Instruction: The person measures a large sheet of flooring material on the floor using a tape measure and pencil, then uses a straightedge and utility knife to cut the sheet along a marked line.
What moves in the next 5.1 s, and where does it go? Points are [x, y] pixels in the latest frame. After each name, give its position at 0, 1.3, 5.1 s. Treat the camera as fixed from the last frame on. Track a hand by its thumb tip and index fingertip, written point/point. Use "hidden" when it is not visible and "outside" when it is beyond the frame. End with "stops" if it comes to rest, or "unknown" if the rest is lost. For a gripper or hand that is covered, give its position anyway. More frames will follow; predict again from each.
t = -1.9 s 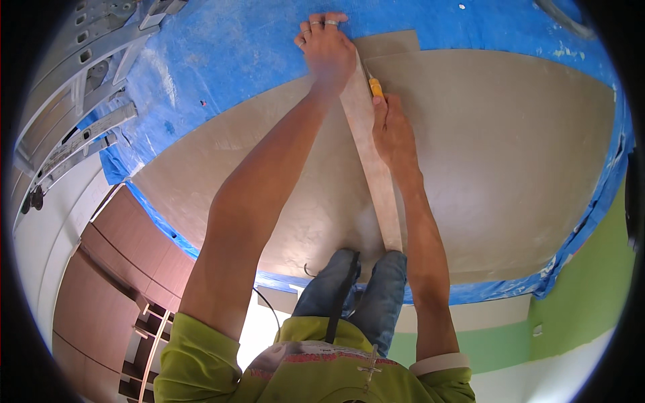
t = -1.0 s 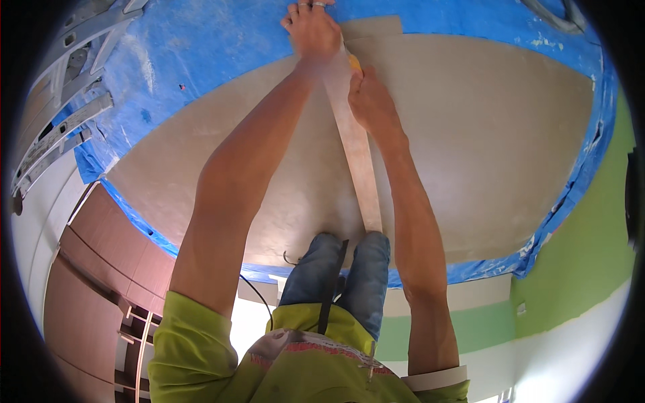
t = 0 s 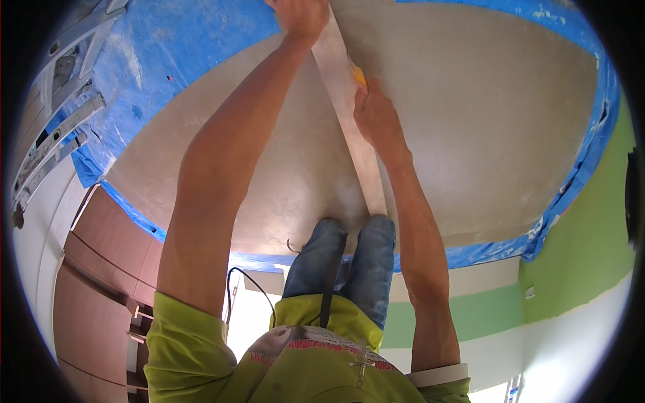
yellow utility knife: [360, 78] [373, 132] [390, 223]
right hand: [360, 83]/[365, 89] [374, 143]/[379, 143] [388, 228]/[392, 229]

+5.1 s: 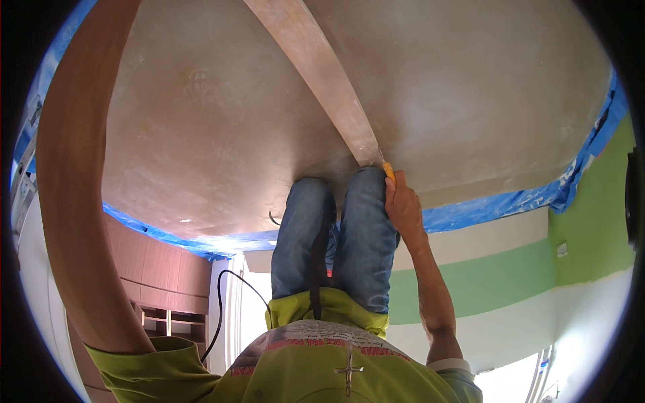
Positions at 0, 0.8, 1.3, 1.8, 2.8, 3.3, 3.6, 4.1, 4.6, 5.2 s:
yellow utility knife: [389, 171] [397, 177] [350, 32] outside outside outside outside outside [323, 31] [348, 75]
right hand: [388, 180]/[394, 180] [396, 185]/[400, 183] [350, 47]/[358, 44] outside outside outside outside [300, 4]/[315, 14] [320, 44]/[334, 49] [348, 87]/[358, 86]

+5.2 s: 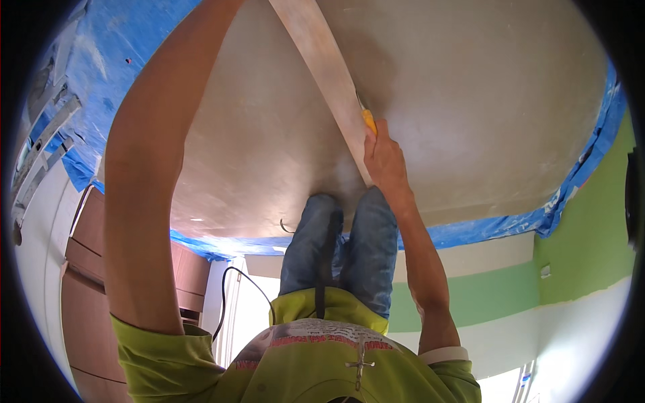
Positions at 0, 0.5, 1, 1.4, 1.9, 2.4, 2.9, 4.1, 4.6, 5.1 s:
yellow utility knife: [368, 120] [375, 143] [385, 142] outside outside outside [322, 4] [364, 111] [372, 136] [378, 155]
right hand: [367, 130]/[374, 128] [374, 152]/[380, 150] [383, 152]/[387, 150] outside/[329, 3] outside outside [321, 11]/[331, 15] [363, 122]/[370, 120] [370, 146]/[376, 144] [376, 164]/[383, 162]

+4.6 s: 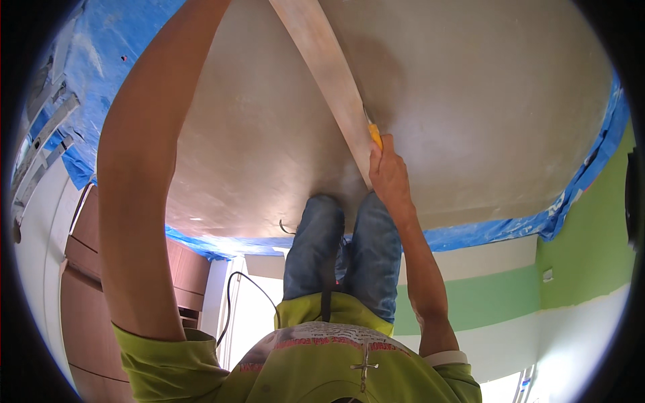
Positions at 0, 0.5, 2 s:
yellow utility knife: [375, 135] [380, 155] outside
right hand: [373, 145]/[379, 143] [379, 165]/[385, 162] outside

